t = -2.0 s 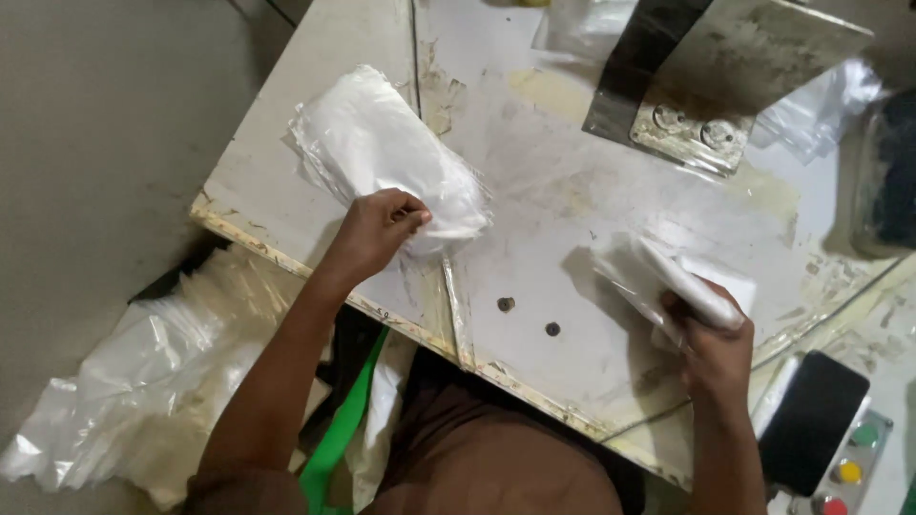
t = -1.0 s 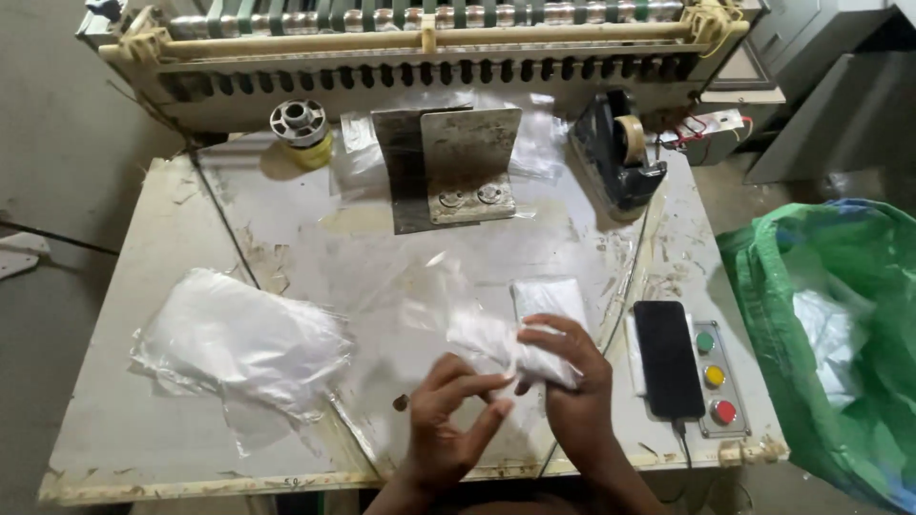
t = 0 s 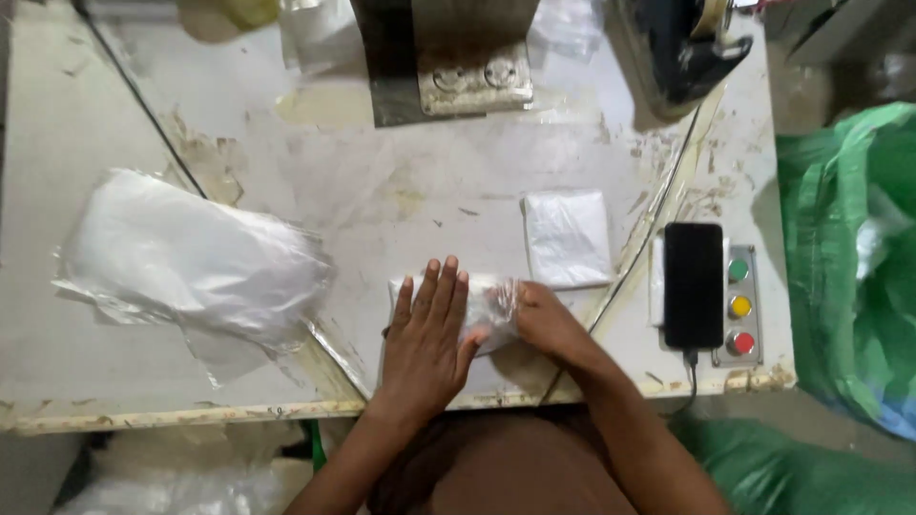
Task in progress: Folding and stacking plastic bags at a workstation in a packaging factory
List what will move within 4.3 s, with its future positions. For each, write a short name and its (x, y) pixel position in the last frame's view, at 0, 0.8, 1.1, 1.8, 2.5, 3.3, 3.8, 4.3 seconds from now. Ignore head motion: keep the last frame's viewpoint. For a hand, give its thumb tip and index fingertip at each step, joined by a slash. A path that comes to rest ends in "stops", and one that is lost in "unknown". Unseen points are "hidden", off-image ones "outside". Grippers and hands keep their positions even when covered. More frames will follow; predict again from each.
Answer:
folded bundle of white plastic bags: (461, 308) (477, 301) (484, 332) (499, 398) (489, 397) (495, 311) (534, 302) (583, 247)
square packet of folded white bags: (567, 239) (567, 239) (567, 239) (567, 239) (567, 239) (567, 239) (567, 239) (574, 266)
left hand: (484, 329)/(464, 270) (477, 308)/(469, 256) (487, 327)/(445, 272) (490, 379)/(490, 339) (478, 345)/(462, 372) (487, 356)/(506, 334) (556, 352)/(569, 341) (582, 232)/(565, 192)
right hand: (498, 301)/(500, 322) (474, 334)/(484, 263) (492, 340)/(503, 287) (514, 369)/(506, 355) (512, 346)/(504, 315) (727, 39)/(705, 67) (569, 355)/(574, 344) (589, 255)/(623, 221)

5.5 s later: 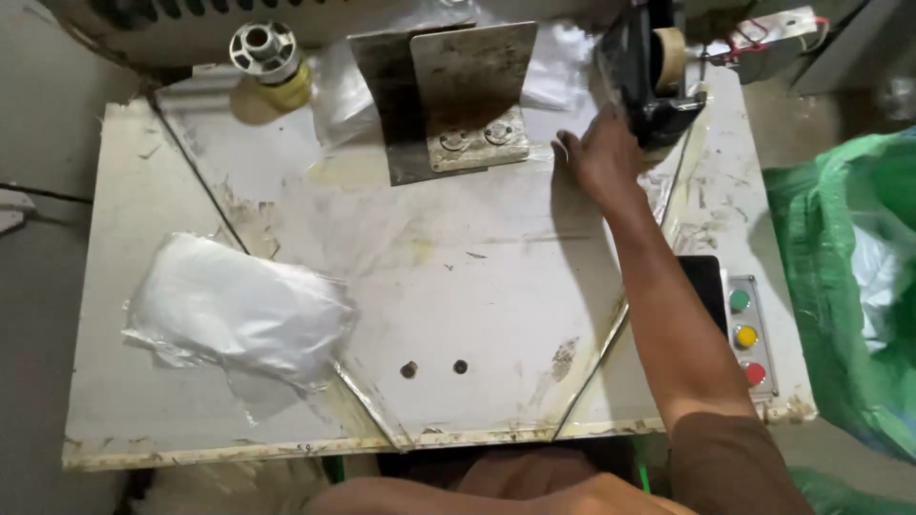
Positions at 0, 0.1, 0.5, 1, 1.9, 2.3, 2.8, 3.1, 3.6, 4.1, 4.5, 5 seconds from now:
bundle of white plastic bags: (551, 72) (551, 72) (561, 54) (589, 79) (544, 355) (467, 380) (471, 388) (477, 389) (484, 373) (474, 364) (370, 342) (477, 346)
right hand: (560, 132)/(595, 129) (554, 116)/(592, 122) (565, 81)/(581, 90) (586, 97)/(584, 90) (638, 350)/(636, 296) (499, 360)/(513, 344) (520, 352)/(543, 365) (529, 364)/(537, 376) (536, 351)/(539, 344) (552, 348)/(565, 353) (585, 229)/(629, 224) (568, 370)/(476, 289)

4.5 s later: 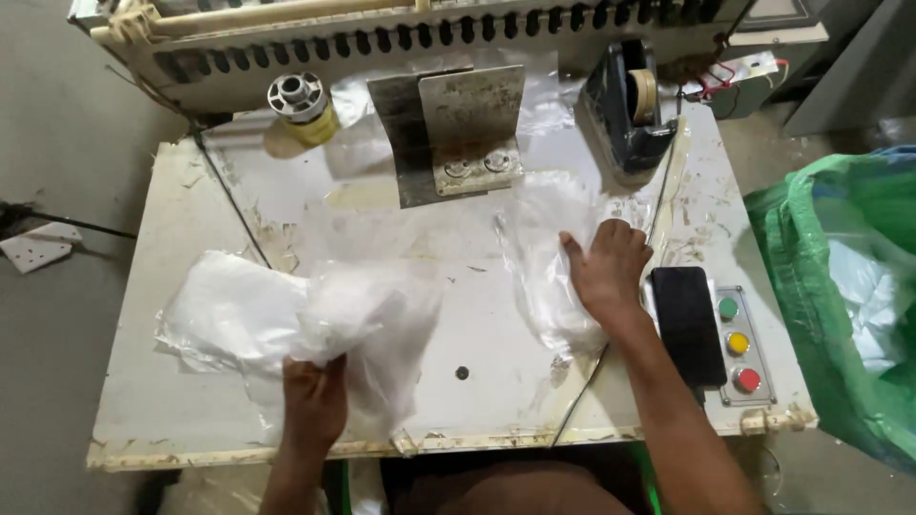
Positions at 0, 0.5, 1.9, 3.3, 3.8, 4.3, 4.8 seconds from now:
bundle of white plastic bags: (369, 326) (462, 318) (482, 487) (515, 329) (447, 369) (451, 325) (465, 332)
clear plastic wrapper bag: hidden hidden hidden (262, 317) (429, 351) (410, 328) (457, 339)
left hand: (347, 343)/(363, 345) (437, 308)/(456, 329) (451, 506)/(468, 478) (312, 347)/(312, 352) (411, 394)/(420, 383) (438, 364)/(444, 338) (503, 410)/(512, 389)
right hand: (565, 234)/(607, 231) (530, 318)/(461, 273) (495, 466)/(446, 479) (507, 346)/(509, 328) (461, 375)/(453, 358) (478, 349)/(467, 322) (498, 377)/(499, 386)

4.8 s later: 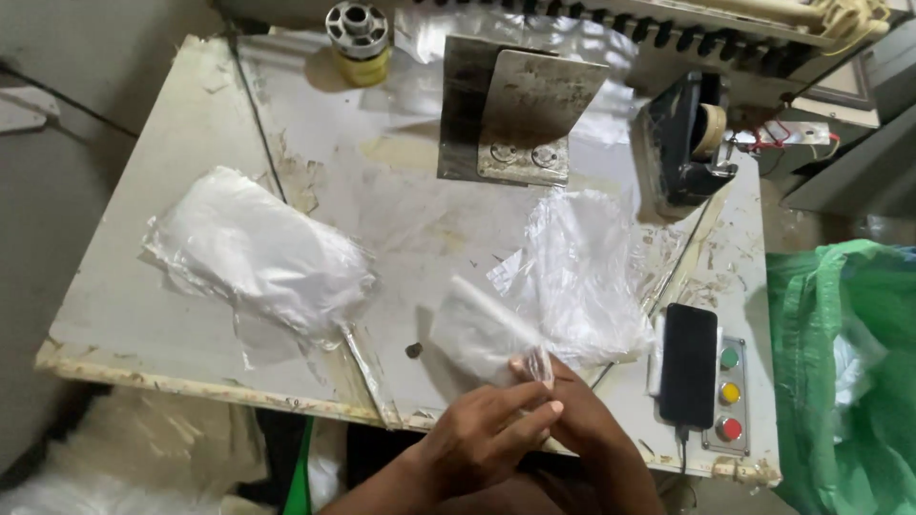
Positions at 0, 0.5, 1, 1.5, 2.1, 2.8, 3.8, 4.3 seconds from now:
bundle of white plastic bags: (494, 326) (479, 352) (482, 367) (487, 392) (489, 453) (486, 446) (457, 327) (478, 349)
left hand: (532, 417)/(548, 399) (494, 369)/(471, 316) (480, 362)/(474, 312) (487, 381)/(467, 330) (492, 417)/(487, 407) (489, 408)/(480, 405) (454, 361)/(488, 338) (479, 386)/(504, 366)
right hand: (509, 377)/(506, 386) (547, 337)/(540, 320) (471, 388)/(481, 324) (514, 377)/(516, 340) (512, 416)/(504, 412) (495, 409)/(498, 411) (752, 139)/(770, 142) (732, 152)/(712, 165)

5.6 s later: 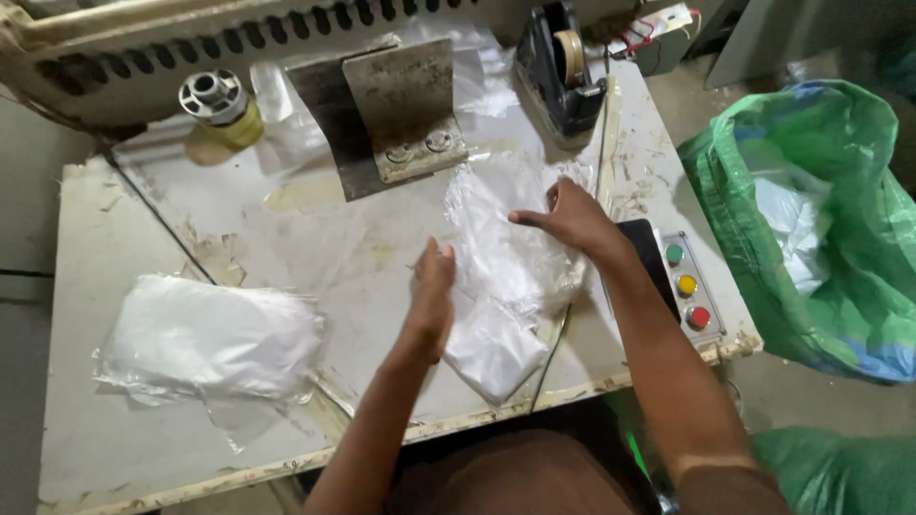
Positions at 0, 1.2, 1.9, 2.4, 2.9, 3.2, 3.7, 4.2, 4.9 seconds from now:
bundle of translucent plastic bags: (512, 236) (487, 458) (482, 472) (465, 374) (462, 391) (471, 293) (463, 343) (399, 358) (442, 301)
clear plastic wrapper bag: hidden hidden hidden hidden hidden (224, 342) (391, 373) (343, 358) (437, 304)
left hand: (447, 246)/(432, 239) (452, 504)/(479, 485) (472, 500)/(458, 444) (405, 390)/(403, 353) (287, 350)/(275, 343) (267, 356)/(273, 350) (361, 399)/(385, 341) (409, 343)/(407, 342) (499, 366)/(500, 342)
right hand: (507, 218)/(549, 195) (528, 455)/(538, 461) (489, 425)/(471, 457) (492, 375)/(483, 354) (469, 388)/(453, 379) (456, 326)/(468, 302) (465, 357)/(463, 330) (434, 365)/(422, 352) (493, 334)/(478, 332)

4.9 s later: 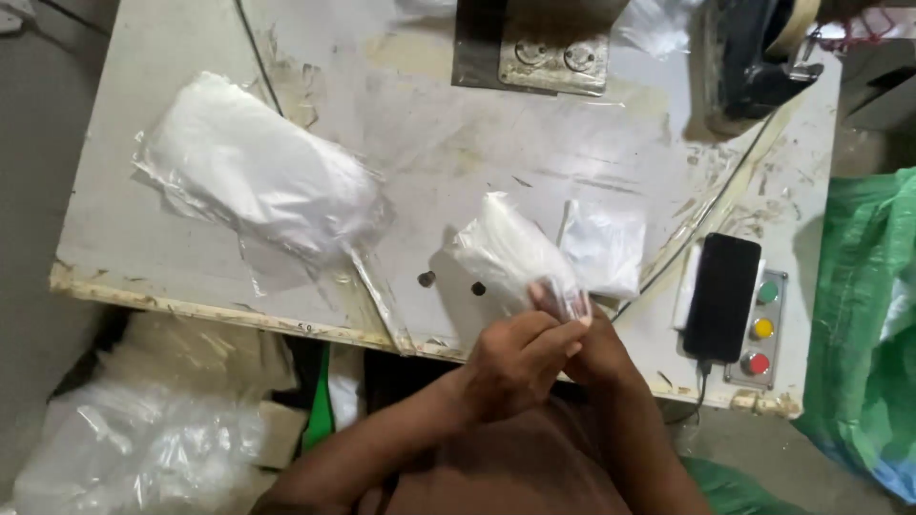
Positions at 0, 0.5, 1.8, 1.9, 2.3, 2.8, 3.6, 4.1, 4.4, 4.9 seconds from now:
bundle of white plastic bags: (603, 249) (603, 249) (603, 249) (603, 249) (603, 249) (603, 249) (603, 249) (603, 249) (603, 249) (599, 275)
bundle of translucent plastic bags: (515, 255) (503, 280) (505, 292) (503, 317) (509, 374) (514, 393) (506, 284) (538, 295) (554, 300) (646, 258)
left hand: (579, 357)/(590, 333) (515, 308)/(492, 249) (493, 300)/(474, 245) (504, 314)/(464, 245) (497, 339)/(494, 324) (516, 354)/(502, 350) (487, 327)/(518, 308) (521, 331)/(547, 318) (572, 354)/(578, 339) (625, 258)/(623, 247)
right hand: (547, 307)/(529, 298) (543, 274)/(539, 274) (515, 321)/(537, 265) (514, 328)/(527, 281) (517, 335)/(511, 314) (519, 357)/(521, 364) (815, 43)/(772, 86) (755, 119)/(739, 145) (586, 315)/(590, 300) (653, 297)/(675, 271)

